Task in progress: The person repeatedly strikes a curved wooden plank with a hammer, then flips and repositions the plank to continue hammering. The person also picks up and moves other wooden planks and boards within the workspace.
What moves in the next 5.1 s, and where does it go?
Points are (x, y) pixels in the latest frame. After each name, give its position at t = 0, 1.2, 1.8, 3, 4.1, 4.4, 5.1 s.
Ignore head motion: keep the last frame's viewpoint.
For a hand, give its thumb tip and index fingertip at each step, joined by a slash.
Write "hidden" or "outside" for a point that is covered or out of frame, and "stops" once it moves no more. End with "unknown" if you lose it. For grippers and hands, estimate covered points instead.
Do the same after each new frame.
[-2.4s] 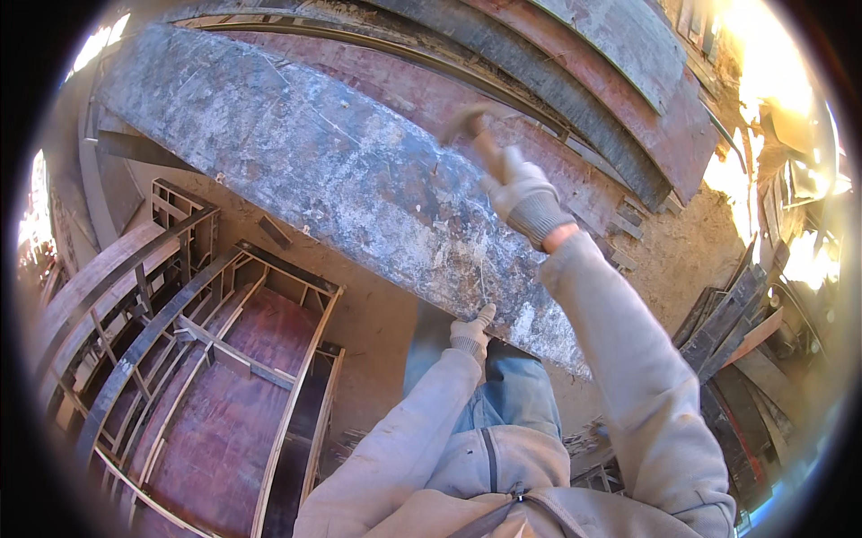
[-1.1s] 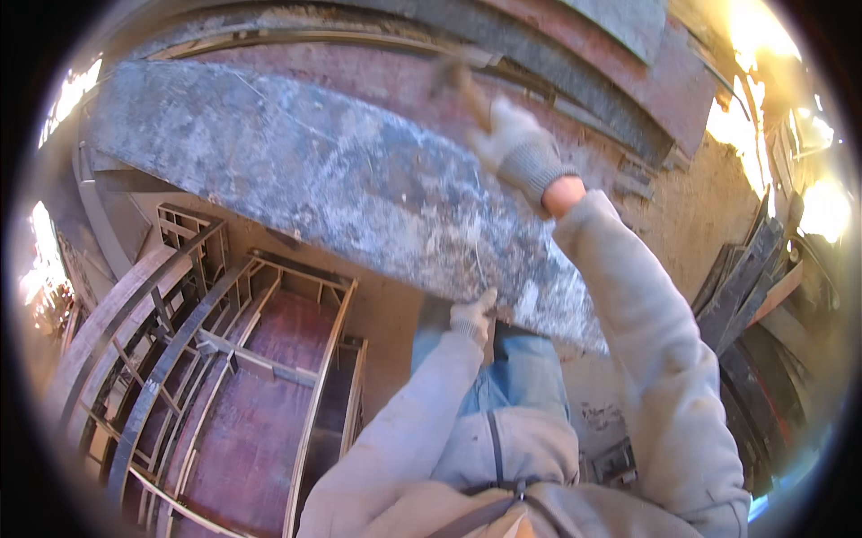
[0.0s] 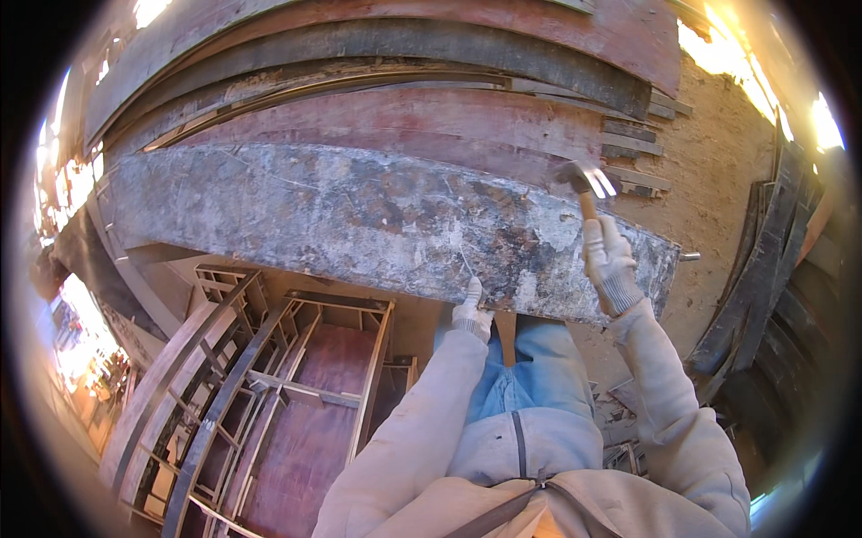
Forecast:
claw hammer with wooden handle: (587, 206) (531, 222) (535, 221) (600, 184) (596, 170) (557, 163) (568, 220)
mottled gray plywood plank with red strip: (384, 226) (421, 231) (363, 221) (395, 224) (406, 223) (396, 221) (411, 226)
left hand: (476, 281)/(475, 280) (461, 275)/(472, 279) (471, 273)/(473, 276) (465, 279)/(469, 285) (460, 274)/(463, 281) (452, 269)/(458, 283) (450, 271)/(459, 281)
right hand: (584, 219)/(578, 226) (517, 233)/(518, 247) (516, 232)/(518, 244) (583, 211)/(578, 221) (591, 201)/(598, 208) (564, 191)/(575, 178) (568, 245)/(579, 240)

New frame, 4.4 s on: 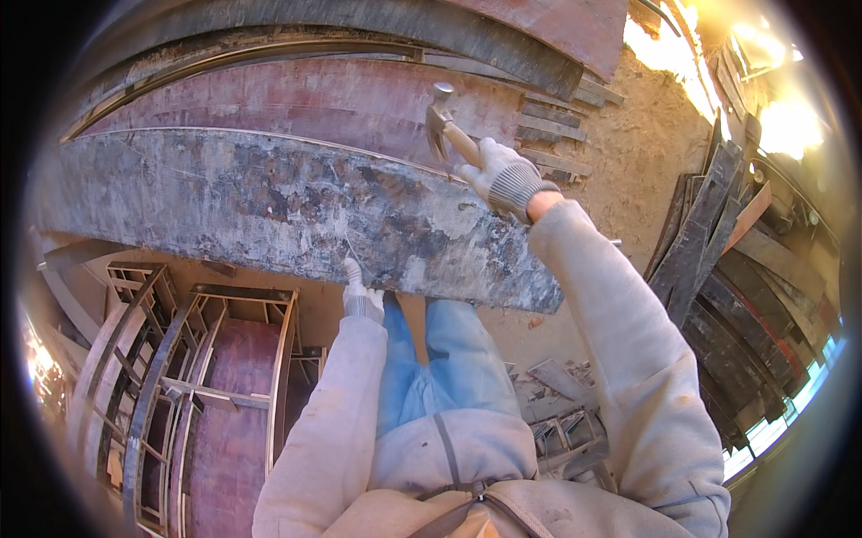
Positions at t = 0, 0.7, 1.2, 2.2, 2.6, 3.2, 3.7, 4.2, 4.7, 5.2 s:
claw hammer with wooden handle: (461, 143) (472, 204) (499, 202) (486, 210) (494, 193) (483, 202) (517, 171) (539, 204) (501, 219) (505, 202)
left hand: (346, 259)/(357, 272) (345, 261)/(357, 270) (343, 267)/(360, 264) (348, 261)/(366, 261) (350, 256)/(370, 262) (346, 260)/(364, 265) (344, 262)/(360, 260) (346, 266)/(364, 267) (344, 271)/(365, 271) (379, 260)/(376, 283)
right hand: (467, 172)/(481, 159) (472, 232)/(485, 226) (486, 219)/(493, 217) (497, 219)/(512, 234) (500, 214)/(514, 220) (508, 222)/(512, 237) (528, 196)/(523, 219) (509, 232)/(507, 236) (497, 246)/(501, 243) (512, 224)/(509, 243)

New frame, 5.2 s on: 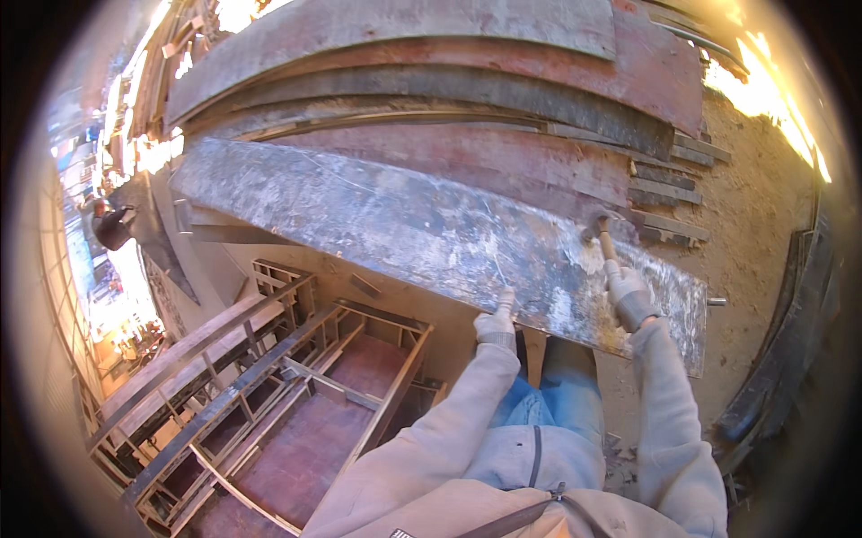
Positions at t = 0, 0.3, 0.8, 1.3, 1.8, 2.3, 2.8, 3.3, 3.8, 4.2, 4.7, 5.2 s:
claw hammer with wooden handle: (607, 247) (665, 333) (602, 319) (569, 279) (619, 224) (527, 218) (391, 166) (380, 122) (381, 139) (373, 123) (401, 204) (404, 240)
mottled gray plywood plank with red strip: (438, 237) (424, 224) (491, 110) (491, 110) (491, 110) (491, 110) (491, 110) (332, 101) (345, 101) (341, 100) (390, 185) (390, 199)
left hand: (507, 291)/(502, 311) (527, 256)/(526, 278) (575, 259)/(581, 279) (537, 254)/(548, 295) (452, 217)/(449, 212) (493, 207)/(501, 202) (316, 139)/(319, 136) (281, 88)/(259, 83) (279, 89)/(258, 84) (280, 88)/(258, 83) (319, 124)/(307, 102) (320, 128)/(309, 108)
right hand: (611, 265)/(610, 283) (668, 345)/(643, 359) (626, 327)/(599, 329) (624, 269)/(603, 272) (641, 185)/(631, 213) (586, 159)/(571, 180) (386, 182)/(407, 191) (367, 133)/(367, 156) (364, 143)/(373, 161) (359, 129)/(364, 154) (386, 209)/(396, 232) (392, 226)/(406, 240)

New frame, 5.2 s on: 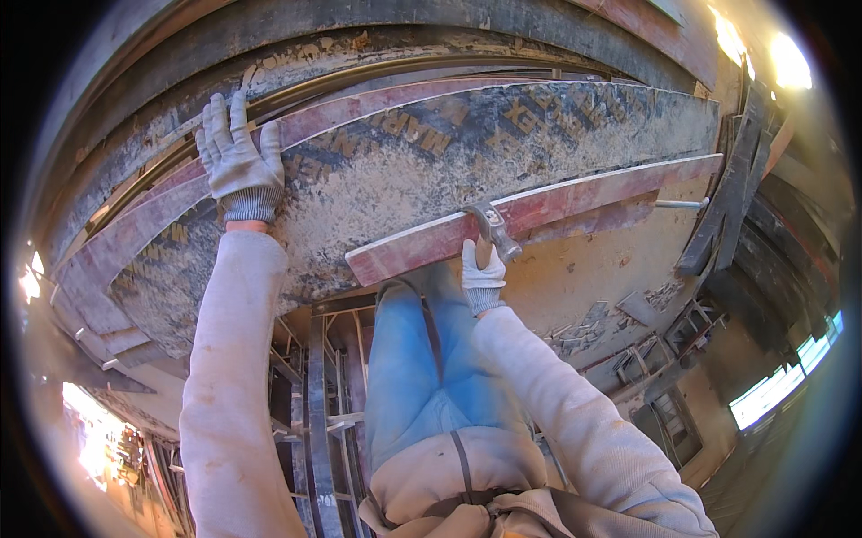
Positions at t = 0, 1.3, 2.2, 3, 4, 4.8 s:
claw hammer with wooden handle: (483, 250) (442, 258) (454, 248) (455, 253) (513, 231) (535, 226)
mottled gray plywood plank with red strip: (397, 188) (377, 173) stops
left hand: (274, 122)/(240, 92) (268, 120)/(239, 92) (294, 109)/(261, 80) stops
right hand: (466, 240)/(472, 243) (428, 266)/(436, 269) (436, 259)/(442, 253) (437, 262)/(440, 255) (494, 243)/(498, 242) (516, 247)/(521, 244)

